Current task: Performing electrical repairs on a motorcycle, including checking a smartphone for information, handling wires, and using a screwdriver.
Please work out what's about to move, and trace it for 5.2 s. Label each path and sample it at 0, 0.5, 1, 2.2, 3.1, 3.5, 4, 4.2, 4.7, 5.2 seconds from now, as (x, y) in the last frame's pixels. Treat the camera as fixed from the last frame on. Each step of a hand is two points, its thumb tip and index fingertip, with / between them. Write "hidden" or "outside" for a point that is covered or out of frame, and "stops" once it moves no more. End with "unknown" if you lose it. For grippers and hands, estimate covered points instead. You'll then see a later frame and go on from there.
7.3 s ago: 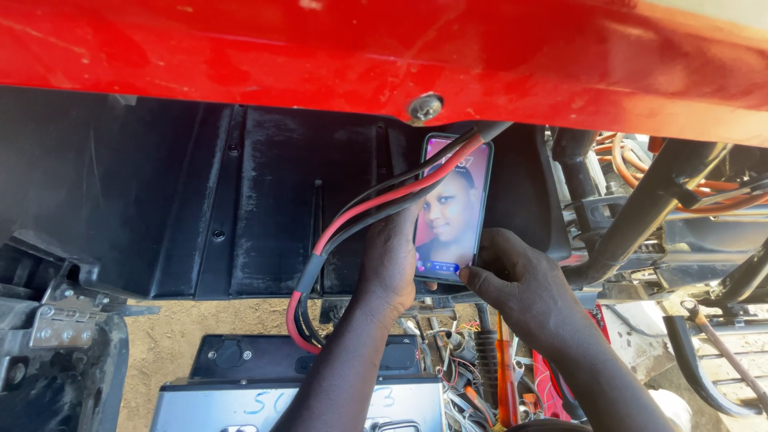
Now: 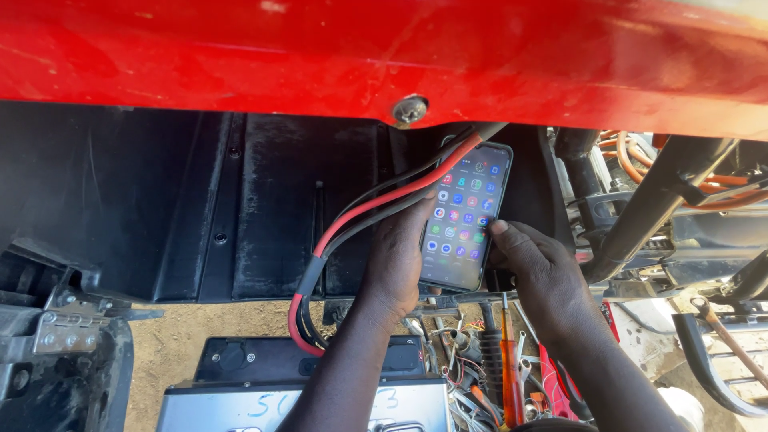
right hand: (491, 215)/(474, 238) (467, 235)/(477, 245) (471, 229)/(478, 254) (473, 230)/(479, 252) (470, 237)/(480, 249) stops

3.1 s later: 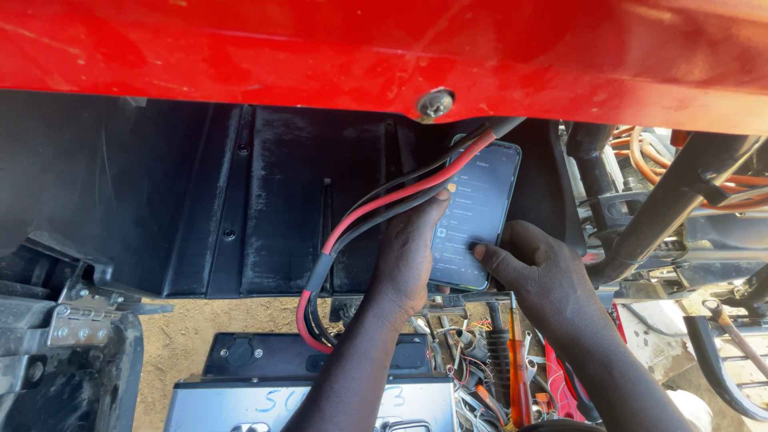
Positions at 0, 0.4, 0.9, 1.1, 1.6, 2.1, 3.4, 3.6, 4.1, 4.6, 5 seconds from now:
left hand: (449, 191)/(454, 204) (450, 193)/(455, 205) (450, 196)/(455, 205) (451, 197)/(456, 205) (451, 198)/(456, 205) (455, 215)/(457, 210) (447, 201)/(450, 211) stops
right hand: (478, 236)/(488, 249) (480, 238)/(489, 249) (480, 239)/(488, 246) (481, 241)/(488, 246) (479, 243)/(487, 247) (477, 242)/(487, 245) (483, 264)/(482, 236) (477, 280)/(480, 234) (474, 269)/(481, 236) (473, 264)/(480, 236) (472, 249)/(483, 245)

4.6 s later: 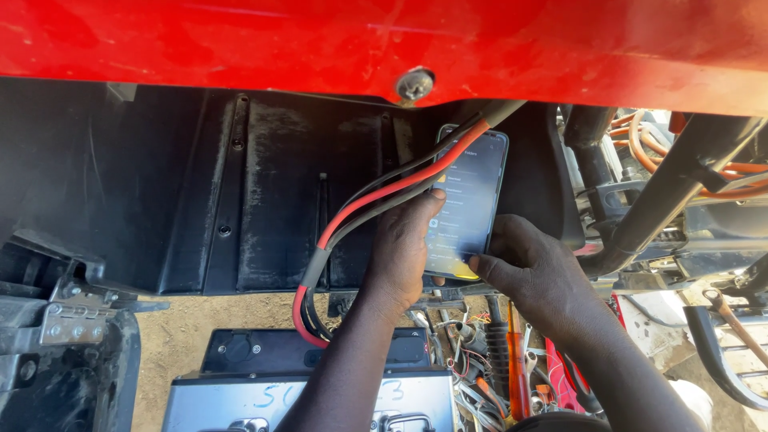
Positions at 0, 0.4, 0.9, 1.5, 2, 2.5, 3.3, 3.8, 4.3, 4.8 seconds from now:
left hand: (443, 189)/(448, 203) (445, 190)/(449, 203) (445, 190)/(450, 203) (445, 186)/(447, 192) (442, 189)/(446, 199) (442, 185)/(440, 190) (436, 196)/(439, 181) (435, 194)/(439, 174) (434, 191)/(441, 182) (435, 193)/(444, 183)
right hand: (471, 256)/(477, 228) (469, 241)/(481, 237) (467, 232)/(483, 243) (478, 227)/(485, 242) (476, 240)/(482, 240) (468, 242)/(480, 238) (467, 244)/(490, 262) (475, 225)/(505, 265) (465, 243)/(495, 265) (477, 223)/(503, 264)

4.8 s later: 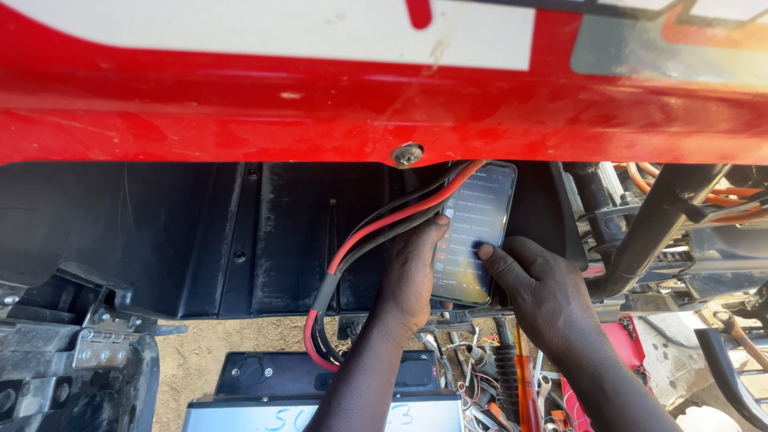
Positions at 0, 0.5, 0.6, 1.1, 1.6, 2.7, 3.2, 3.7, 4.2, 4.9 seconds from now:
black smartphone: (472, 230) (471, 230) (471, 230) (472, 232) (472, 231) (466, 229) (413, 222) (421, 229) stops
left hand: (441, 220)/(450, 208) (442, 220)/(450, 205) (442, 219)/(448, 208) (444, 214)/(447, 222) (445, 214)/(451, 226) (440, 207)/(446, 221) (391, 211)/(400, 226) (417, 226)/(422, 228) (421, 219)/(415, 227) (415, 212)/(392, 200)
right hand: (483, 247)/(509, 287) (473, 263)/(491, 273) (477, 252)/(490, 269) (481, 251)/(493, 266) (485, 247)/(493, 268) (492, 236)/(486, 256) (487, 250)/(480, 259) (488, 257)/(481, 260) (491, 265)/(483, 254) (548, 322)/(534, 305)

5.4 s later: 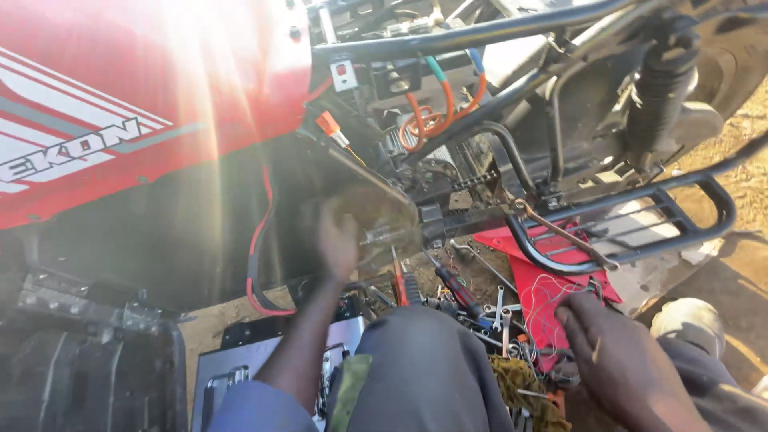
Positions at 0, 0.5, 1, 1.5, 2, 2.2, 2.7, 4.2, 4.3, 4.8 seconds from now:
left hand: (348, 219)/(339, 201) (470, 271)/(463, 251) (535, 341)/(517, 333) (476, 239)/(468, 236) (461, 215)/(460, 215) (457, 216)/(462, 217) (453, 217)/(461, 222) (446, 201)/(451, 179) (444, 200)/(453, 187) (446, 201)/(459, 186)
right hand: (565, 330)/(564, 326) (565, 368)/(571, 371) (559, 381)/(547, 369) (551, 382)/(543, 365) (555, 382)/(546, 360) (554, 380)/(552, 362) (543, 377)/(535, 357) (437, 377)/(437, 361) (436, 372)/(440, 357) (460, 374)/(466, 368)

